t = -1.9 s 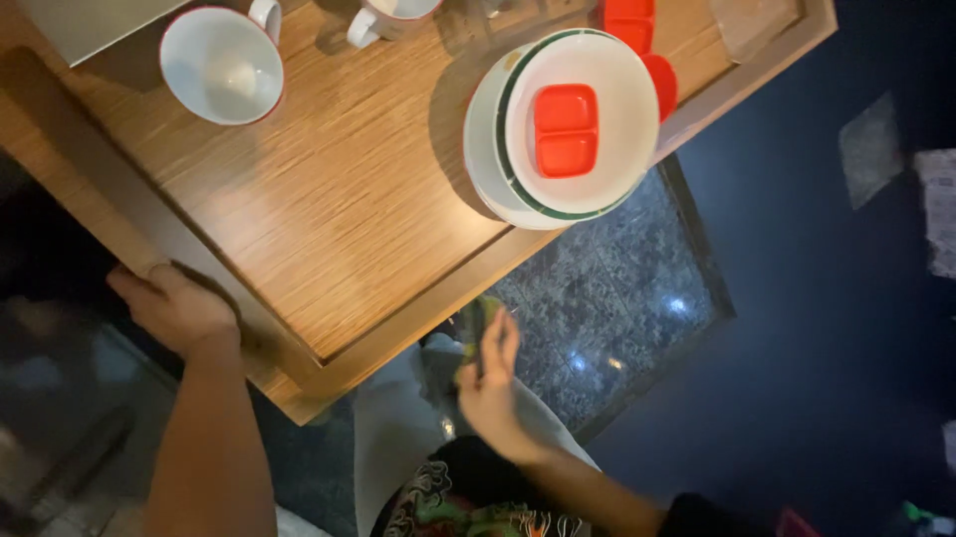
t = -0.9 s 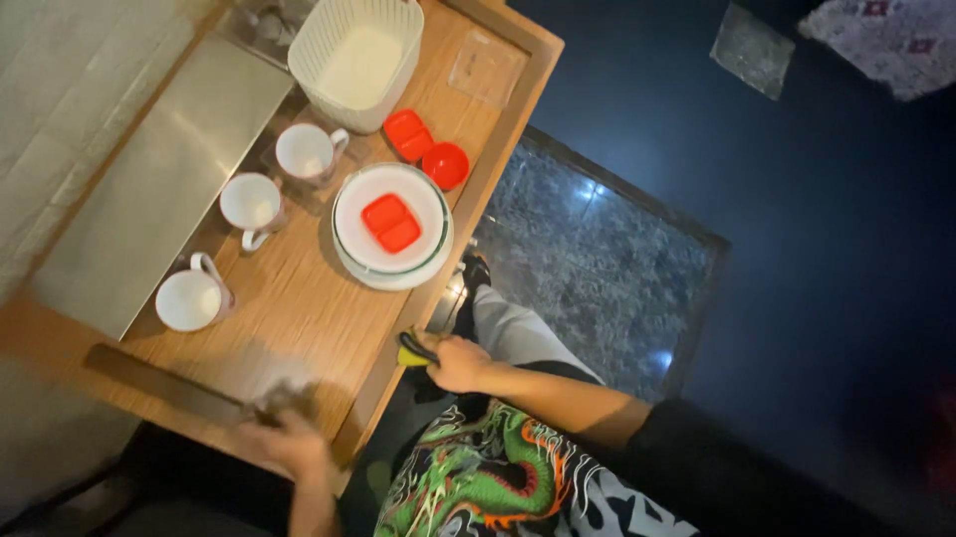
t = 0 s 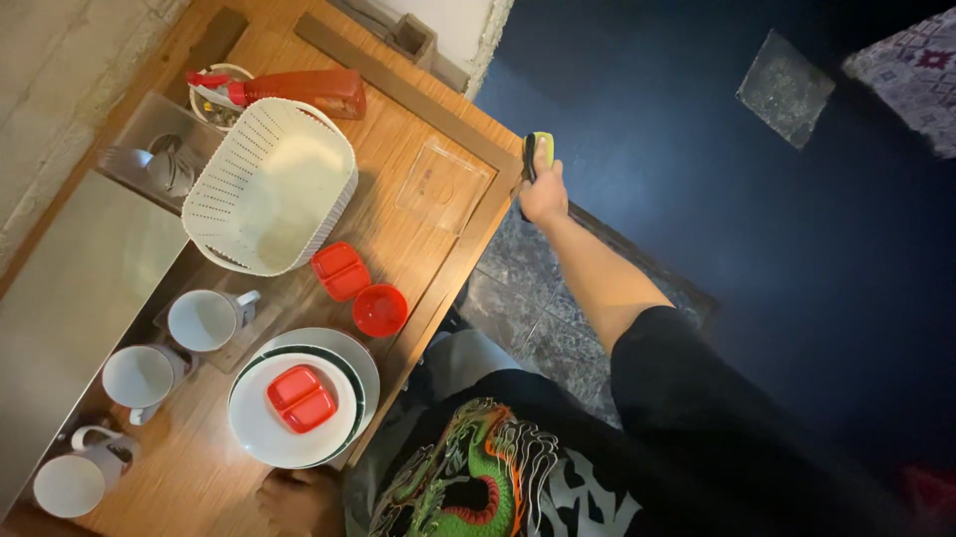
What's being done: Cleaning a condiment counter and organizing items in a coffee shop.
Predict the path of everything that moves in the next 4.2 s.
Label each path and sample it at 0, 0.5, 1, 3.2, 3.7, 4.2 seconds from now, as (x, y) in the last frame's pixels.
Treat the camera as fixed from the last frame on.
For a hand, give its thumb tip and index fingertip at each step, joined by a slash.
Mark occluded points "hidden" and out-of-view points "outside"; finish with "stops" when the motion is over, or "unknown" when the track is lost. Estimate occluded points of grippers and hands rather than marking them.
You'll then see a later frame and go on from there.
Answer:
yellow and black sponge: (538, 154) (475, 266) (366, 438) hidden hidden hidden
right hand: (526, 180)/(545, 134) (458, 295)/(477, 249) (376, 464)/(357, 420) unknown

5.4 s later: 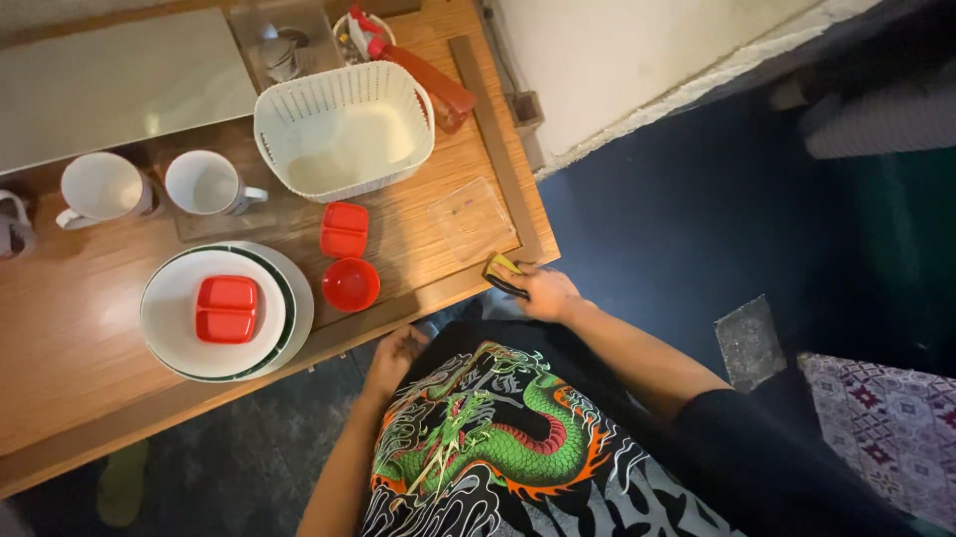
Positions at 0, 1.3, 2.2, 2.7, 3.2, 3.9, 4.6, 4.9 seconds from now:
yellow and black sponge: (505, 276) (510, 243) (412, 291) (441, 289) (427, 300) (469, 306) (493, 249) (539, 251)
clear plastic lid: (472, 219) (472, 219) (472, 219) (472, 219) (472, 219) (472, 219) (472, 219) (466, 182)
left hand: (406, 348)/(421, 339) (415, 354)/(417, 334) (417, 329)/(407, 318) (419, 336)/(408, 323) (379, 372)/(378, 368) (386, 374)/(385, 367) (444, 231)/(432, 233) (448, 217)/(430, 222)
right hand: (513, 300)/(490, 262) (515, 271)/(499, 234) (421, 316)/(423, 289) (447, 320)/(450, 303) (459, 319)/(411, 306) (491, 322)/(453, 305) (512, 271)/(495, 245) (555, 275)/(541, 249)

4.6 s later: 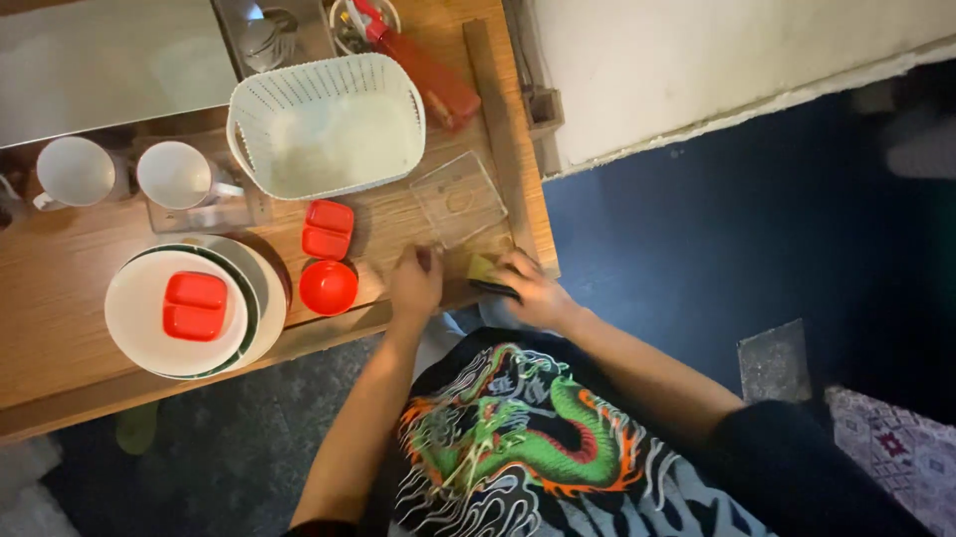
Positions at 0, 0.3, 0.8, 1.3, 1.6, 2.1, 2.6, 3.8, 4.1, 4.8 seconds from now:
yellow and black sponge: (490, 276) (540, 283) (456, 261) (464, 186) (398, 247) (432, 169) (452, 230) (531, 253) (528, 255) (470, 320)
clear plastic lid: (457, 200) (468, 202) (415, 309) (320, 402) (303, 396) (301, 387) (332, 346) (448, 287) (466, 275) (423, 285)
left hand: (440, 251)/(429, 251) (450, 230)/(432, 233) (399, 336)/(396, 343) (316, 407)/(323, 405) (305, 401)/(313, 395) (306, 389)/(313, 384) (335, 362)/(342, 358) (430, 306)/(411, 304) (437, 278)/(424, 275) (450, 342)/(447, 332)
right hand: (508, 301)/(492, 272) (554, 311)/(542, 282) (484, 291)/(459, 267) (471, 229)/(462, 192) (432, 270)/(413, 239) (418, 207)/(438, 184) (467, 264)/(443, 226) (543, 267)/(528, 238) (539, 266)/(525, 240) (469, 331)/(474, 293)

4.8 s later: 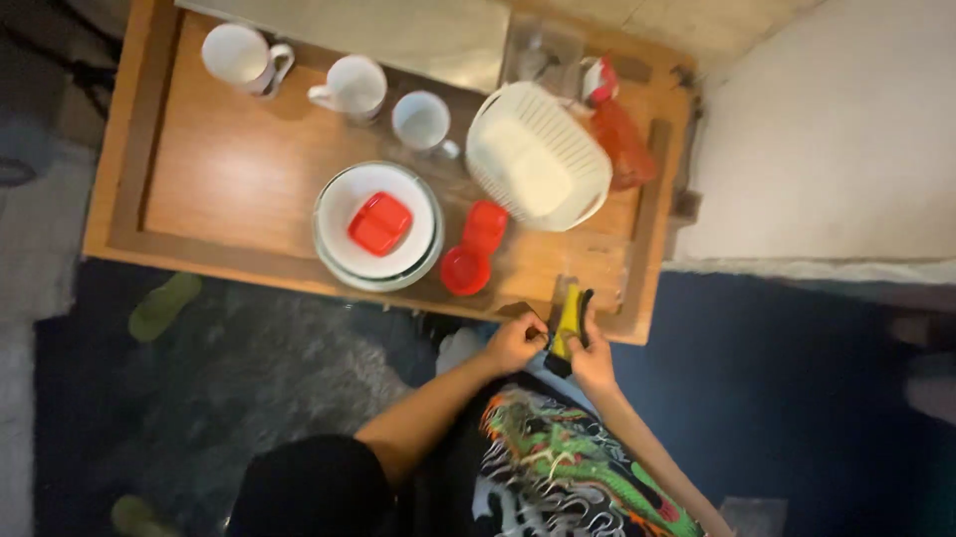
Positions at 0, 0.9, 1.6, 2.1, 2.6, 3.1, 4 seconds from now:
yellow and black sponge: (569, 324) (381, 357) (270, 235) hidden hidden hidden hidden
left hand: (547, 334)/(543, 326) (361, 350)/(351, 331) (274, 268)/(258, 220) (443, 470)/(487, 422) outside outside outside
right hand: (567, 332)/(581, 303) (381, 360)/(391, 324) (302, 309)/(307, 296) (447, 415)/(415, 382) outside outside outside

